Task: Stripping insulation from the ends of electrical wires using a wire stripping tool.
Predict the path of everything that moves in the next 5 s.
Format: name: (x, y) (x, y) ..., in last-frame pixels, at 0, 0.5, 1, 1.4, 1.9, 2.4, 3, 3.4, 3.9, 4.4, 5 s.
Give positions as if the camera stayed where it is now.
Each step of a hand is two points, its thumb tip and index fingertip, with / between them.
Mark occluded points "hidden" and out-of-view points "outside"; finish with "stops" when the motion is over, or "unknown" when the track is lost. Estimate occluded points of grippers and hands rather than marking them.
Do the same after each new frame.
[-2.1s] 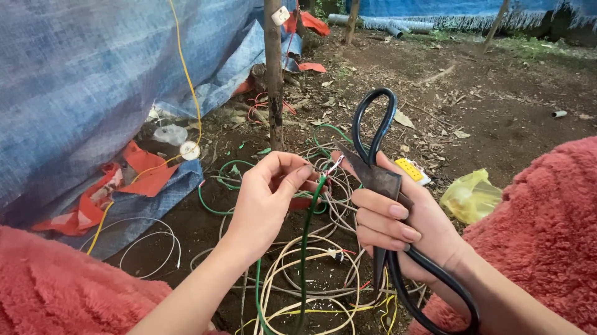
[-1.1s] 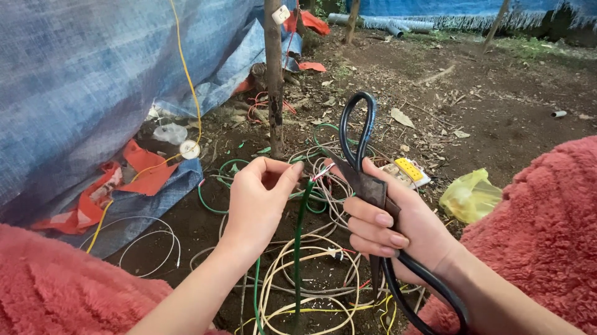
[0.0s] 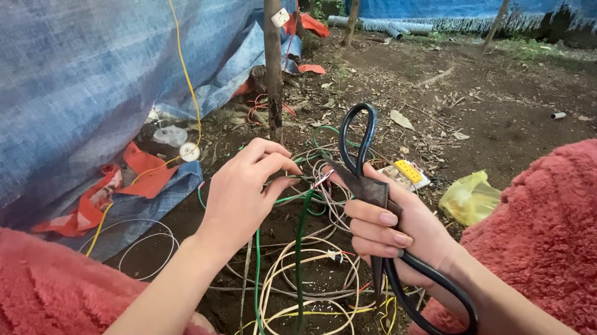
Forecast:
large black scissors: (373, 195) (371, 195) (367, 187) (362, 182) (355, 181) (360, 175) (370, 177) (375, 179) (375, 190) (371, 190) (381, 185)
green electrical cable: (298, 242) (297, 241) (292, 230) (291, 227) (289, 226) (291, 222) (291, 250) (276, 266) (263, 283) (267, 289) (309, 189)
left hand: (289, 183)/(293, 175) (285, 185)/(288, 181) (289, 170)/(293, 163) (255, 118)/(261, 109) (241, 81)/(244, 71) (258, 36)/(258, 22) (312, 173)/(301, 141) (305, 167)/(314, 157) (309, 173)/(317, 200) (320, 188)/(329, 193) (323, 189)/(332, 180)
right hand: (372, 165)/(328, 168) (368, 164)/(325, 166) (367, 157)/(323, 161) (365, 156)/(327, 160) (359, 153)/(317, 153) (363, 147)/(330, 151) (369, 149)/(331, 149) (375, 150)/(330, 145) (376, 160)/(335, 161) (373, 161)/(335, 166) (383, 158)/(342, 159)

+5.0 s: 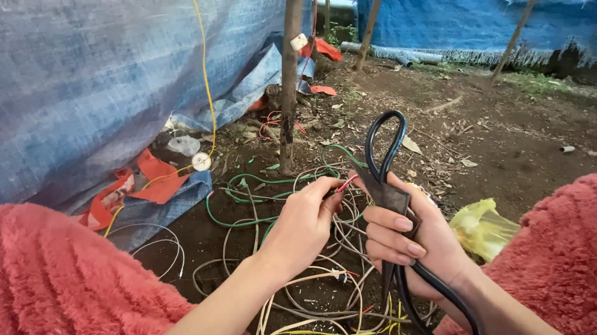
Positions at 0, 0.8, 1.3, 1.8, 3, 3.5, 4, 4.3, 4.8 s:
large black scissors: (393, 200) (361, 226) (362, 224) (352, 209) stops
green electrical cable: (322, 200) (302, 266) (306, 261) (302, 254) (271, 291) (286, 276) (289, 269) (284, 276) (269, 293)
left hand: (334, 201)/(344, 193) (333, 197)/(351, 176) (332, 199)/(356, 176) (326, 177)/(348, 184) (325, 173)/(333, 197) (325, 173)/(332, 197) (322, 171)/(341, 188) (324, 172)/(345, 185) (322, 174)/(338, 190)
right hand: (395, 174)/(356, 172) (349, 208)/(356, 161) (354, 212)/(365, 154) (348, 216)/(359, 156) (344, 213)/(353, 161) (345, 216)/(350, 159) (343, 217)/(354, 157) (343, 216)/(350, 158) (342, 218)/(347, 168)

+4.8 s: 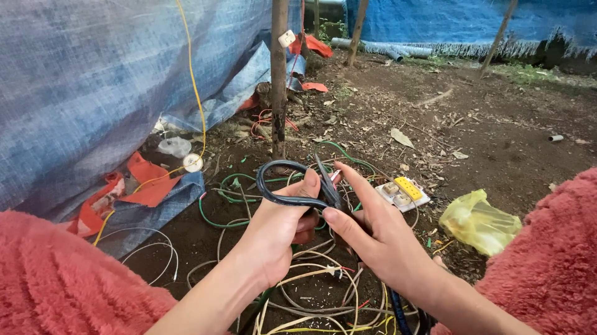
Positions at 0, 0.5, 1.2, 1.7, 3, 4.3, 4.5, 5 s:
green electrical cable: (263, 297) (260, 297) (258, 300) (303, 213) (280, 261) (282, 263) (282, 263) (279, 268)
left hand: (312, 174)/(329, 189) (312, 173)/(338, 188) (312, 170)/(336, 192) (314, 171)/(316, 210) (313, 171)/(333, 176) (312, 175)/(323, 192) (311, 174)/(320, 193) (310, 174)/(322, 188)
right hand: (333, 217)/(337, 166) (332, 216)/(334, 170) (333, 214)/(332, 177) (334, 213)/(334, 183) (331, 217)/(335, 156) (331, 217)/(333, 163) stops

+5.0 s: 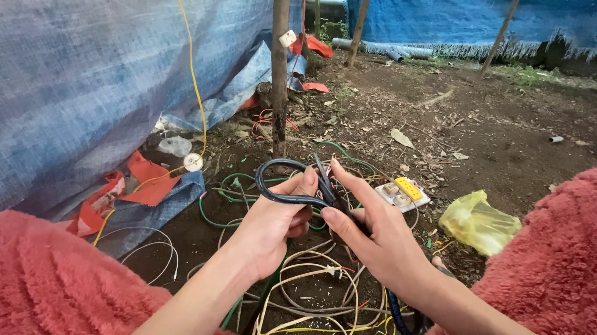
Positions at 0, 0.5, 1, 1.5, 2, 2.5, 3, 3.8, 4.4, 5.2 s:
green electrical cable: (279, 267) (259, 290) (254, 291) (238, 306) (255, 284) (271, 270) (274, 259) (279, 262) stops
left hand: (311, 174)/(322, 188) (311, 173)/(318, 199) (312, 173)/(317, 199) (313, 174)/(321, 194) (312, 173)/(323, 194) (313, 175)/(306, 204) (307, 170)/(317, 197) (308, 172)/(311, 207) (310, 178)/(319, 192) (306, 171)/(308, 204)
right hand: (331, 214)/(334, 163) (331, 216)/(331, 172) (331, 214)/(329, 177) (331, 213)/(325, 182) (332, 216)/(333, 169) (334, 214)/(327, 176) (331, 215)/(332, 162) stops

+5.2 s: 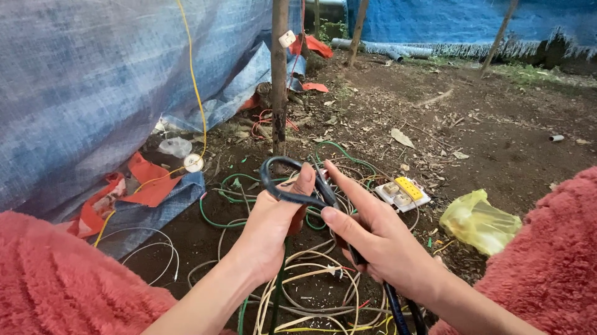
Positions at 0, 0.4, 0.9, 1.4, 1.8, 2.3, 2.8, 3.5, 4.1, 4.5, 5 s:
left hand: (305, 171)/(307, 204) (310, 172)/(307, 204) (306, 173)/(304, 202) (309, 175)/(302, 203) (307, 178)/(303, 200) (307, 179)/(310, 197) (310, 177)/(309, 201) (310, 178)/(304, 199) (307, 176)/(298, 202) (310, 179)/(312, 192) (309, 175)/(297, 201)
right hand: (329, 215)/(327, 164) (331, 214)/(326, 161) (332, 213)/(323, 164) (332, 213)/(321, 172) (331, 213)/(319, 166) (330, 215)/(321, 166) (334, 215)/(322, 168) stops

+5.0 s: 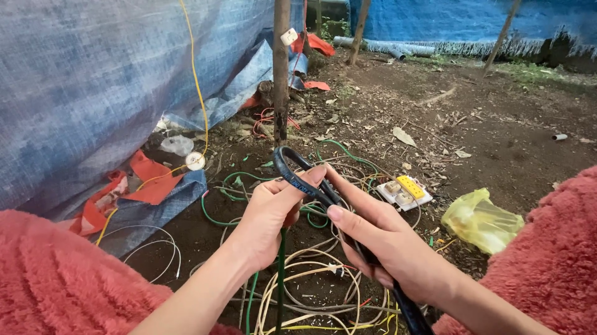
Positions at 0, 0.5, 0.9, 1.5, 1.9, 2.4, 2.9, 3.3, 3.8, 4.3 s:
large black scissors: (340, 207) (340, 207) (342, 209) (342, 208) (340, 207) (340, 206) (340, 208) (340, 207) (377, 200) (359, 216)
green electrical cable: (282, 253) (282, 252) (280, 252) (281, 251) (279, 251) (280, 250) (282, 249) (282, 249) (294, 240) (297, 240)
left hand: (311, 174)/(299, 200) (313, 176)/(305, 198) (313, 179)/(308, 193) (313, 176)/(309, 193) (314, 178)/(308, 191) (315, 176)/(313, 193) (312, 179)/(304, 196) (314, 178)/(310, 197) (294, 160)/(313, 164) (294, 156)/(317, 174)
right hand: (335, 211)/(321, 170) (337, 213)/(321, 172) (338, 213)/(323, 166) (339, 213)/(325, 166) (336, 214)/(324, 168) (337, 213)/(321, 174) (336, 212)/(322, 172) (336, 211)/(322, 177) (376, 170)/(337, 166) (347, 192)/(312, 178)

